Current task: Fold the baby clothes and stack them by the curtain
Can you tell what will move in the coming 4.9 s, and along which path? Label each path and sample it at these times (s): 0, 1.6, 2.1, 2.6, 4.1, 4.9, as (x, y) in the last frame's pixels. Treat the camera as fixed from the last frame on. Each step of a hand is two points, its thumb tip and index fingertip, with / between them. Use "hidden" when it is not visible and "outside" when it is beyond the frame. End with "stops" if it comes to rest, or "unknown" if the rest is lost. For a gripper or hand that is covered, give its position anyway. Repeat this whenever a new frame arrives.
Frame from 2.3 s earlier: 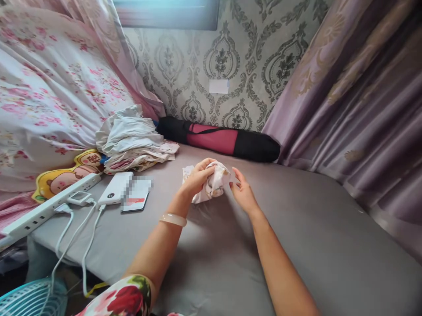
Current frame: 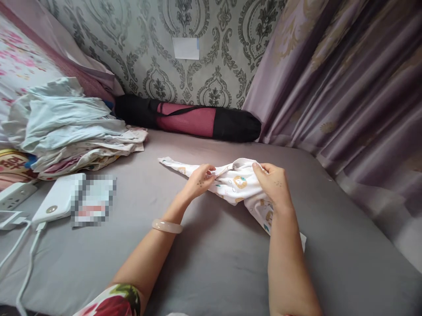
white lion-print baby shirt: (237, 184) (212, 172) (233, 127) (234, 134) (207, 230) (210, 201)
left hand: (216, 176)/(216, 172) (163, 47)/(164, 72) (183, 65)/(182, 70) (187, 59)/(186, 64) (184, 168)/(184, 170) (189, 158)/(190, 160)
right hand: (253, 164)/(252, 169) (302, 87)/(301, 95) (301, 63)/(294, 79) (288, 80)/(281, 89) (244, 176)/(243, 180) (233, 166)/(234, 167)

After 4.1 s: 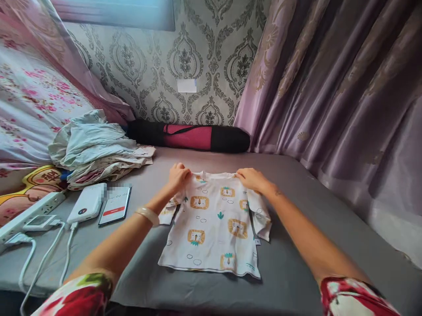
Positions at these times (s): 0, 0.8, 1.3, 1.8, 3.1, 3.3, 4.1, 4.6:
white lion-print baby shirt: (212, 221) (212, 203) (212, 197) (211, 196) (209, 194) (209, 194) (209, 194) (213, 189)
left hand: (190, 173)/(190, 176) (192, 168)/(193, 169) (196, 165)/(195, 167) (207, 166)/(207, 164) (237, 178)/(237, 173) (238, 178)/(237, 173) (242, 182)/(237, 175) (237, 183)/(237, 174)
right hand: (239, 175)/(238, 179) (230, 171)/(230, 173) (227, 169)/(227, 169) (247, 171)/(247, 175) (285, 170)/(285, 168) (285, 168)/(285, 166) (284, 180)/(283, 179) (233, 172)/(232, 169)

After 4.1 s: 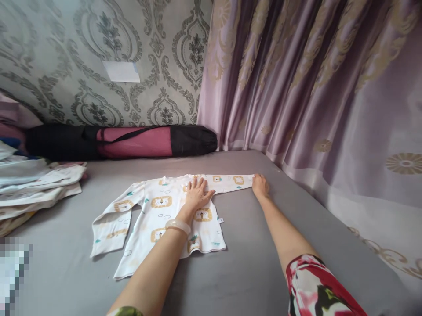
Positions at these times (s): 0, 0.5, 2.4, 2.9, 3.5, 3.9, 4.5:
white lion-print baby shirt: (173, 218) (173, 219) (173, 219) (174, 219) (175, 217) (178, 213) (180, 212)
left hand: (213, 191)/(207, 182) (207, 193)/(206, 180) (134, 273)/(138, 256) (129, 262)/(128, 251) (136, 255)/(141, 245) (216, 234)/(218, 223) (236, 295)/(238, 256)
right hand: (255, 178)/(253, 177) (201, 181)/(201, 176) unknown

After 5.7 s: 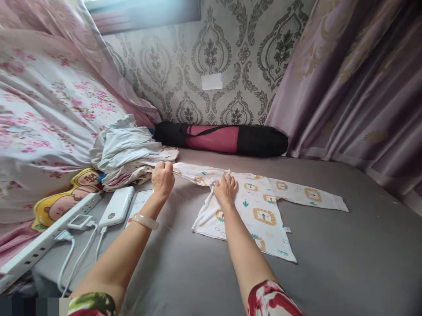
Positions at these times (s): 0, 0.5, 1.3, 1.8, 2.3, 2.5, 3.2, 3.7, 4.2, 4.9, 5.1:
left hand: (170, 174)/(174, 172) (168, 178)/(162, 179) (167, 166)/(167, 164) (195, 177)/(192, 183) (207, 186)/(203, 188) (210, 186)/(205, 190) (206, 185)/(205, 184) (233, 198)/(233, 192) (230, 208)/(230, 196) (249, 198)/(244, 201) (267, 186)/(269, 185)
right hand: (218, 181)/(222, 177) (219, 181)/(221, 177) (211, 181)/(214, 175) (215, 180)/(216, 176) (214, 195)/(213, 196) (194, 231)/(201, 224) (197, 232)/(195, 233) (248, 202)/(251, 194) (255, 234)/(256, 216) (345, 211)/(341, 207) (332, 203)/(348, 209)

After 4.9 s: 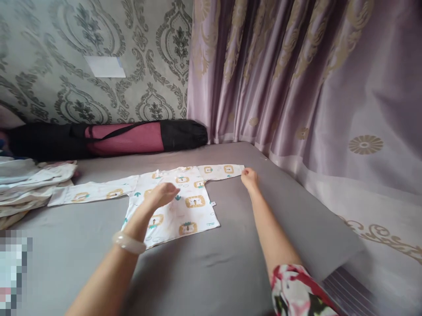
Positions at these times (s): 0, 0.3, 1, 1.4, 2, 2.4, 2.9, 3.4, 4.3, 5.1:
left hand: (178, 189)/(175, 194) (194, 173)/(197, 171) (205, 179)/(202, 170) (208, 182)/(201, 169) (188, 173)/(184, 172) (154, 172)/(158, 179) (155, 174)/(155, 175) (151, 179)/(152, 179) (146, 186)/(152, 176) (150, 183)/(151, 176)
right hand: (243, 173)/(242, 171) (239, 170)/(247, 171) (240, 155)/(238, 154) unknown

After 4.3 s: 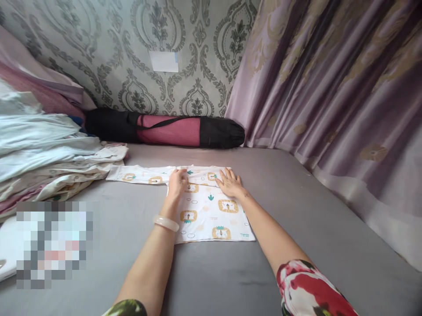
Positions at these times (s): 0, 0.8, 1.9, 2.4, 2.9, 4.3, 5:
left hand: (181, 179)/(187, 170) (186, 177)/(186, 171) (181, 180)/(186, 172) (181, 181)/(187, 172) (182, 178)/(183, 174) (140, 179)/(134, 177) (134, 175)/(116, 179)

